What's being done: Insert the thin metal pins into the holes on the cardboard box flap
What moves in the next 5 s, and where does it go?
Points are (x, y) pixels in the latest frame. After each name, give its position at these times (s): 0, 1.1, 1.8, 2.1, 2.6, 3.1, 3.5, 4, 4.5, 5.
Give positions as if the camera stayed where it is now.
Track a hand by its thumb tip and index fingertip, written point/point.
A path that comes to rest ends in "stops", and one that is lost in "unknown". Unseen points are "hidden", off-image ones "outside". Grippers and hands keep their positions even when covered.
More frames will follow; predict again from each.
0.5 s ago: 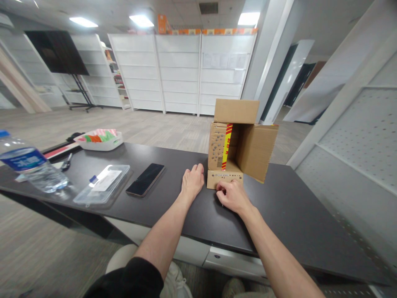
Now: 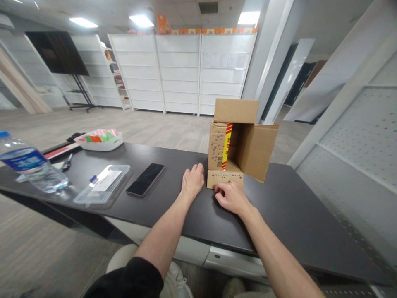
thin metal pin: hidden hidden hidden hidden hidden (219, 202) (219, 203) (211, 200) (211, 196) (222, 180)
right hand: (219, 194)/(216, 195) (220, 195)/(216, 196) (220, 195)/(215, 196) (222, 194)/(216, 195) (221, 194)/(216, 197) (222, 195)/(216, 197) (221, 195)/(217, 198) (220, 195)/(215, 198) (219, 194)/(216, 195) (222, 183)/(222, 184)

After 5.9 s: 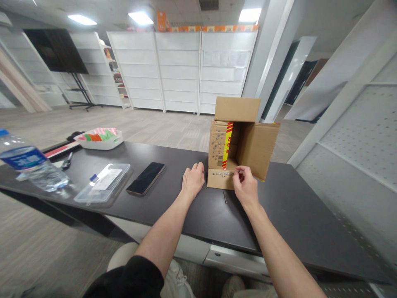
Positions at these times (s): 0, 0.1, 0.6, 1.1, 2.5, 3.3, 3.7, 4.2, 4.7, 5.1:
right hand: (236, 173)/(236, 170) (237, 173)/(236, 170) (236, 173)/(234, 170) (235, 174)/(231, 172) (232, 174)/(227, 170) (232, 174)/(228, 171) (233, 173)/(230, 172) (233, 175)/(229, 174) (233, 175)/(229, 173) (229, 189)/(229, 191)

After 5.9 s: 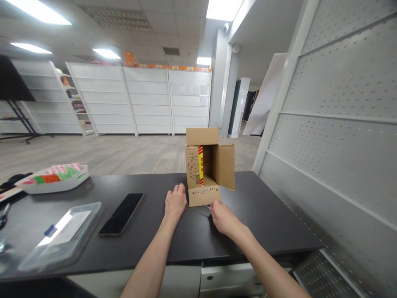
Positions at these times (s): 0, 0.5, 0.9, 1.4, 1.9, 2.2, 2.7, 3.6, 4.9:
thin metal pin: (207, 208) (211, 190) (211, 186) (212, 183) (214, 184) (213, 187) (213, 187) (211, 188) (209, 188)
right hand: (213, 210)/(211, 211) (214, 192)/(214, 192) (215, 185)/(213, 183) (216, 184)/(213, 180) (219, 186)/(216, 182) (218, 185)/(218, 184) (216, 186)/(218, 185) (214, 188)/(213, 189) (213, 190)/(209, 189)

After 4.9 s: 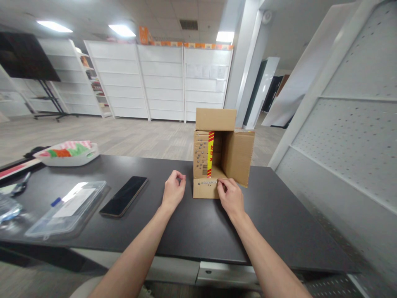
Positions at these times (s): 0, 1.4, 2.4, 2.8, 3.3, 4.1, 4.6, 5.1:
left hand: (185, 178)/(182, 180) (185, 177)/(182, 179) (194, 181)/(191, 183) (188, 178)/(185, 180) (184, 176)/(182, 176) (181, 174)/(177, 176) stops

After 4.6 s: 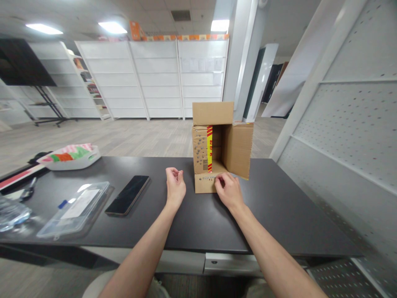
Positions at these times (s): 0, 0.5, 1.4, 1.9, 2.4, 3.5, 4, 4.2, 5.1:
left hand: (181, 172)/(177, 172) (181, 172)/(177, 173) (182, 173)/(177, 173) (179, 171)/(175, 173) (176, 170)/(168, 173) stops

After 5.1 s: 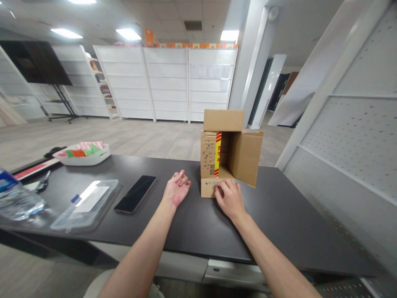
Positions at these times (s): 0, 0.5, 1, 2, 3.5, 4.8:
right hand: (218, 188)/(216, 189) (218, 189)/(216, 189) (217, 189)/(215, 190) (211, 187)/(207, 181) (211, 185)/(210, 184) (212, 184)/(211, 184)

